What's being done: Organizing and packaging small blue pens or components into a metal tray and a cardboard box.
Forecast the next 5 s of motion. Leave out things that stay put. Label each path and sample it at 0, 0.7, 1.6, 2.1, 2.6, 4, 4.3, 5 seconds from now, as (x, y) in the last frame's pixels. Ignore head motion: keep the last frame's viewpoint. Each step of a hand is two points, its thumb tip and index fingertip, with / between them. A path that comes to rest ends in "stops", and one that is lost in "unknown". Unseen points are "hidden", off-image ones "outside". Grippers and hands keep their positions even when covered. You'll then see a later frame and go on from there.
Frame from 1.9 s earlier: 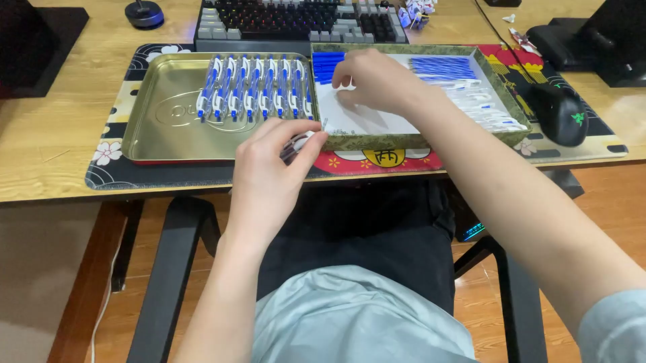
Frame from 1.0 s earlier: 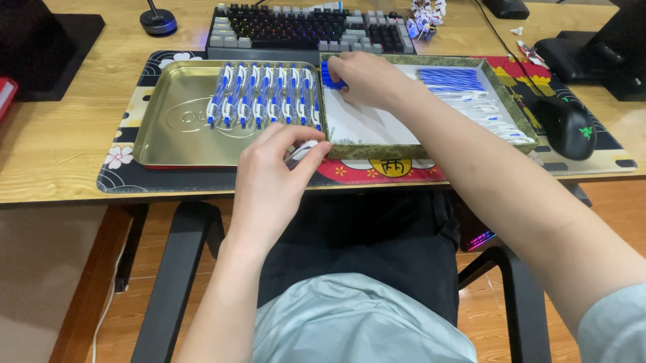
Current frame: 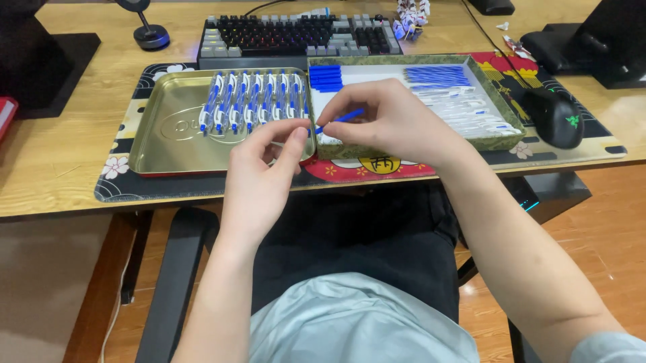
clear pen with white clip: (278, 149) (296, 155) (293, 152) (302, 140) (312, 155) (218, 106) (158, 88) (178, 97)
blue pen plunger: (340, 120) (345, 122) (320, 132) (319, 124) (338, 150) (225, 81) (168, 64) hidden
left hand: (301, 132)/(311, 123) (323, 144)/(329, 141) (316, 140)/(324, 139) (313, 139)/(317, 127) (324, 162)/(324, 153) (223, 110)/(224, 113) (159, 85)/(158, 85) (175, 99)/(174, 106)
right hand: (325, 129)/(320, 128) (334, 134)/(330, 130) (321, 137)/(310, 130) (321, 123)/(314, 127) (349, 152)/(340, 150) (570, 38)/(538, 59) (544, 88)/(554, 79) (530, 109)/(535, 91)

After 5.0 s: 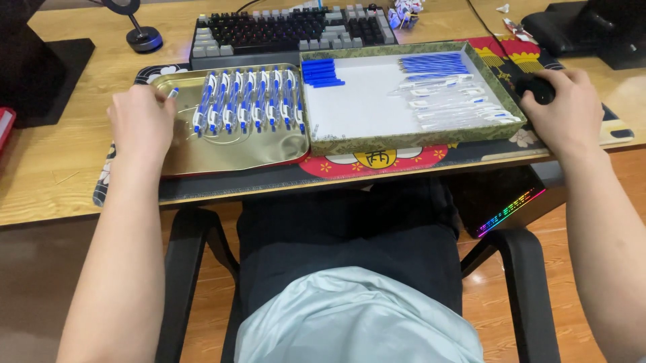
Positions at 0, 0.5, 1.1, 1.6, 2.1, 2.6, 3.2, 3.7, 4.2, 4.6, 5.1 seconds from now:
clear pen with white clip: (171, 97) (182, 100) (195, 102) (194, 103) (191, 102) stops
clear pen with white clip: hidden hidden hidden hidden hidden hidden hidden hidden (442, 82) (375, 92) (292, 69)
black computer mouse: (545, 99) (545, 101) (551, 104) (548, 107) (544, 104) (540, 100) (540, 98) (538, 100) (533, 103) (528, 107) (528, 107)
left hand: (168, 99)/(169, 106) (175, 93)/(175, 113) (197, 83)/(192, 92) (182, 79)/(193, 99) (181, 77)/(194, 83) (274, 79)/(285, 96) (314, 139)/(328, 141) (317, 147)/(334, 148) (319, 148)/(336, 151) (330, 143)/(322, 109) (289, 129)/(298, 114)
right hand: (530, 94)/(535, 75) (527, 97)/(534, 74) (535, 87)/(549, 69) (543, 72)/(544, 67) (534, 79)/(546, 60) (523, 95)/(532, 73) (522, 86)/(531, 72) (452, 94)/(449, 88) (450, 85)/(449, 85) (352, 113)/(359, 101) (332, 117)/(324, 118)

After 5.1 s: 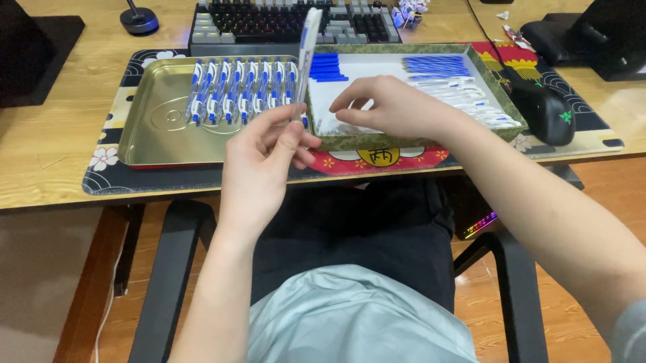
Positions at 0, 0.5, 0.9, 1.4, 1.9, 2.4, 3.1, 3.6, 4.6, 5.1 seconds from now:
clear pen with white clip: (305, 63) (284, 97) (275, 99) (276, 104) (291, 132) (291, 145) (294, 182) (290, 183) (288, 151) (302, 156)
thin blue ink refill: hidden hidden hidden hidden hidden hidden hidden (415, 64) (325, 132) (336, 137)
left hand: (299, 124)/(307, 109) (294, 131)/(276, 84) (297, 135)/(281, 87) (280, 116)/(300, 112) (300, 124)/(310, 112) (308, 126)/(322, 132) (311, 131)/(334, 138) (310, 132)/(333, 139) (314, 136)/(320, 138) (332, 145)/(334, 141)
right hand: (340, 115)/(330, 114) (325, 129)/(323, 135) (326, 130)/(321, 135) (331, 123)/(325, 117) (331, 91)/(320, 81) (310, 121)/(301, 104) (387, 56)/(384, 63) (434, 65)/(437, 71) (348, 128)/(345, 130) (342, 122)/(353, 140)

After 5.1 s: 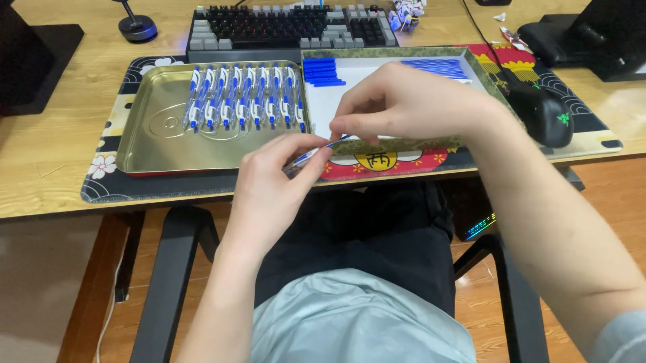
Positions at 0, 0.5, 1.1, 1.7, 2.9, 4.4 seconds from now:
clear pen with white clip: (298, 163) (296, 165) (293, 169) (295, 173) (287, 159) (280, 163)
thin blue ink refill: (331, 144) (305, 156) (303, 161) (308, 165) hidden hidden
blue pen plunger: (330, 84) (330, 84) (319, 88) (336, 96) (337, 129) (321, 134)
left hand: (327, 152)/(329, 148) (323, 152)/(324, 145) (320, 159)/(321, 157) (324, 164)/(326, 162) (312, 146)/(316, 145) (314, 146)/(317, 141)
right hand: (337, 129)/(348, 147) (326, 85)/(322, 83) (332, 93)/(324, 89) (346, 104)/(333, 86) (333, 126)/(315, 124) (332, 119)/(335, 112)

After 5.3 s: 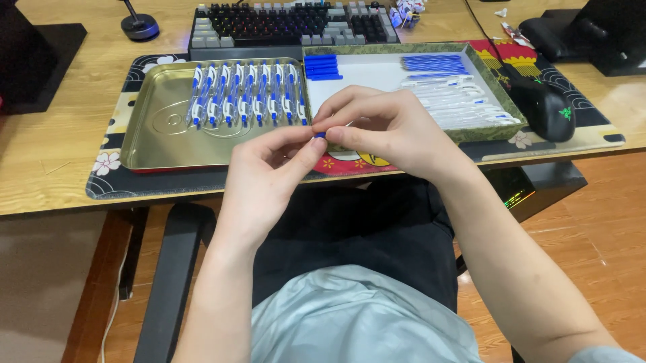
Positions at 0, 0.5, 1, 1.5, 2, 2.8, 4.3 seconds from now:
clear pen with white clip: (290, 153) (291, 152) (294, 151) (274, 173) (264, 174) (259, 176) (264, 164)
blue pen plunger: (320, 135) (315, 137) (315, 132) (255, 122) (232, 122) (211, 131) (239, 128)
black computer mouse: (546, 111) (546, 111) (546, 111) (546, 111) (546, 111) (537, 98) (542, 105)
left hand: (323, 143)/(327, 130) (319, 142)/(323, 133) (315, 137)/(325, 139) (253, 112)/(264, 157) (221, 109)/(246, 156) (211, 125)/(224, 158) (220, 110)/(245, 119)
right hand: (330, 135)/(322, 138) (322, 139)/(313, 138) (358, 138)/(339, 124) (384, 119)/(368, 128) (393, 113)/(376, 121) (516, 104)/(540, 69) (530, 101)/(553, 69)

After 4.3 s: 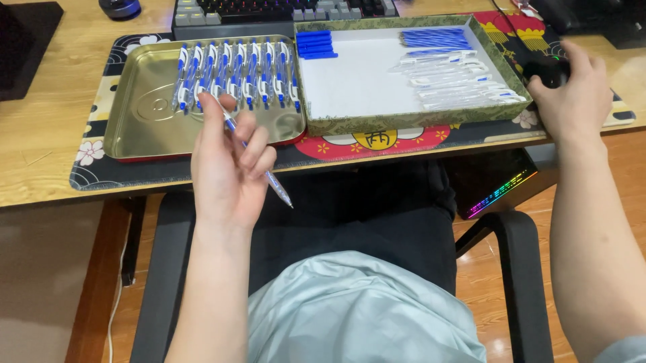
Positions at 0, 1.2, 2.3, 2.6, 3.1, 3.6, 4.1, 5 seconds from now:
clear pen with white clip: (253, 153) (251, 162) (153, 97) (133, 85) (141, 53) (104, 57) (123, 82) (161, 85)
blue pen plunger: (225, 115) (205, 114) (117, 28) (135, 30) (154, 32) (74, 26) (108, 95) hidden
left hand: (204, 96)/(231, 105) (203, 111)/(223, 146) (132, 60)/(155, 42) (134, 64)/(128, 53) (141, 54)/(129, 28) (90, 52)/(90, 37) (110, 93)/(117, 82) (146, 98)/(159, 108)
right hand: (537, 79)/(562, 43) (545, 75)/(567, 55) stops

